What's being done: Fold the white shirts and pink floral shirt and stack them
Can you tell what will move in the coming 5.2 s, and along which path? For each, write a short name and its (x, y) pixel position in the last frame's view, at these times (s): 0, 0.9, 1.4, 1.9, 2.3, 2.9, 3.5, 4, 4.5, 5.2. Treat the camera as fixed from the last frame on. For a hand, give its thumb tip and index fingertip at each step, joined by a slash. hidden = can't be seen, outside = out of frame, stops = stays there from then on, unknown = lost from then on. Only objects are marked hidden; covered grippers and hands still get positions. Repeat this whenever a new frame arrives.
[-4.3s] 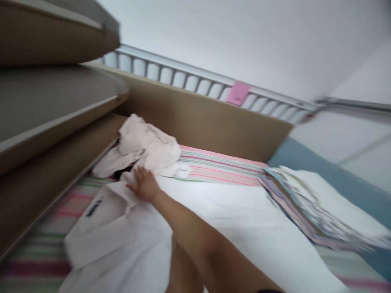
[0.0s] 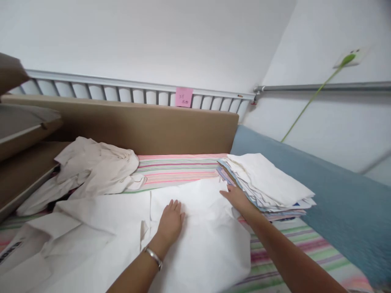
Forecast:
white collared shirt: (137, 240) (110, 252) (99, 269) (103, 271) (101, 278) (106, 272) (106, 267) (113, 264) (130, 261) (139, 248)
left hand: (182, 212)/(180, 203) (153, 212)/(163, 212) (151, 222)/(156, 223) (156, 232)/(157, 230) outside (165, 291)/outside (153, 289)/(148, 291) (151, 292)/(149, 276) (145, 194)/(142, 194) (152, 187)/(147, 191)
right hand: (223, 192)/(226, 196) (161, 216)/(160, 212) (185, 220)/(183, 209) outside/(195, 281) outside/(211, 258) (224, 287)/(214, 263) outside outside/(164, 271) outside/(163, 277) (175, 274)/(169, 265)

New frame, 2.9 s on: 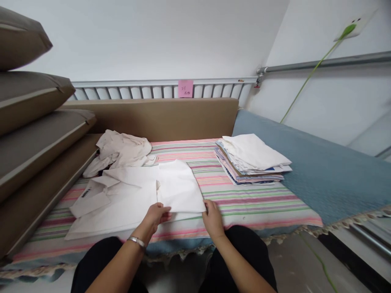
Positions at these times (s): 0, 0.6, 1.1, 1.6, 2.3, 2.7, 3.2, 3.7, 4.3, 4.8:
white collared shirt: (139, 197) (139, 197) (142, 197) (151, 197) (156, 193) (153, 195) (150, 202) (140, 196) (139, 197) (141, 201)
left hand: (171, 207)/(162, 207) (165, 211)/(162, 210) (164, 213)/(163, 207) (157, 165)/(156, 166) (162, 162)/(159, 165) (165, 163)/(161, 165) (156, 169)/(155, 168) (163, 185)/(161, 195) (157, 190)/(157, 187) (175, 209)/(173, 195)
right hand: (207, 211)/(202, 201) (207, 216)/(201, 218) (177, 215)/(171, 201) (174, 213)/(171, 205) (178, 203)/(174, 200) (180, 167)/(178, 163) (179, 171)/(179, 165) (182, 185)/(182, 176) (178, 196)/(177, 187) (161, 184)/(160, 178)

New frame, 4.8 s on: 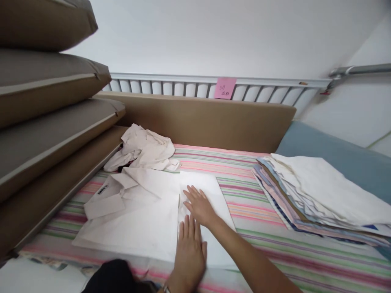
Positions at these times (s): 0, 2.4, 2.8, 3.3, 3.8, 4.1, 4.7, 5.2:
white collared shirt: (159, 216) (167, 210) (188, 205) (189, 209) (195, 211) (198, 211) (196, 214) (250, 187)
left hand: (200, 241)/(200, 219) (115, 180)/(111, 184) (223, 228)/(220, 213) (168, 231)/(168, 215) (177, 235)/(179, 220) (171, 231)/(171, 219) (164, 222)/(160, 215) (165, 220)/(162, 214)
right hand: (186, 201)/(184, 190) (173, 211)/(174, 201) (232, 193)/(219, 193) (203, 197)/(204, 192) (222, 209)/(220, 199) (227, 215)/(224, 206) (220, 196)/(218, 193) (228, 154)/(224, 150)

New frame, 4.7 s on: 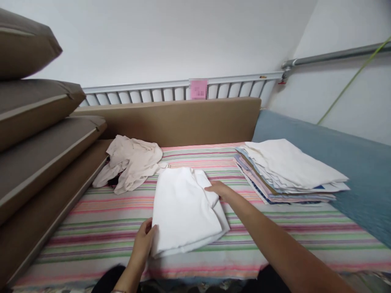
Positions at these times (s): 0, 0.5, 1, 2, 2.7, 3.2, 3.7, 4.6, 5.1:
white collared shirt: (186, 210) (221, 176) (197, 207) (197, 213) (196, 222) (197, 221) (201, 215) (211, 218) (208, 218)
left hand: (157, 225)/(154, 218) (157, 222)/(156, 217) (160, 220)/(169, 223) (178, 211)/(174, 216) (166, 219)/(157, 213) (167, 231)/(165, 223) (227, 234)/(223, 218) (190, 247)/(194, 244) (188, 255)/(194, 245)
right hand: (205, 189)/(204, 187) (201, 151)/(198, 148) (152, 227)/(148, 217) (230, 217)/(230, 219) (202, 191)/(204, 179) (205, 196)/(207, 185) (212, 201)/(210, 200) (233, 203)/(229, 203) (226, 192)/(224, 191)

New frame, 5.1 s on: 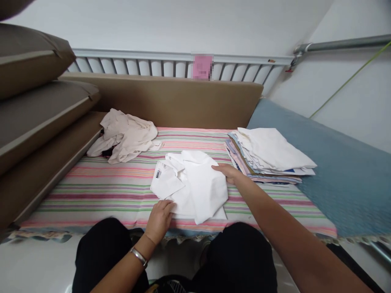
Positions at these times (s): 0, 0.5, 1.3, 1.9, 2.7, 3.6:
white collared shirt: (191, 187) (184, 188) (181, 187) (181, 183) (193, 190) (157, 188)
left hand: (170, 212)/(176, 206) (162, 209)/(167, 207) (165, 194)/(164, 191) (168, 191)/(171, 186) unknown
right hand: (210, 167)/(209, 167) (195, 170)/(193, 161) (186, 155)/(182, 147) (170, 144)/(170, 144) (224, 171)/(217, 175) (175, 177)/(176, 174)

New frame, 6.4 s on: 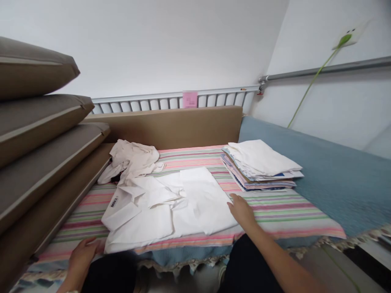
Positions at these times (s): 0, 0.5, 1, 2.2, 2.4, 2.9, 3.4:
white collared shirt: (170, 208) (173, 204) (179, 205) (182, 210) (181, 209) (180, 207) (183, 206)
right hand: (227, 203)/(227, 198) (189, 207)/(188, 194) (190, 205)/(188, 199) (197, 199)/(194, 193) (193, 197)/(194, 194) (193, 192)/(191, 191) (200, 181)/(199, 181)

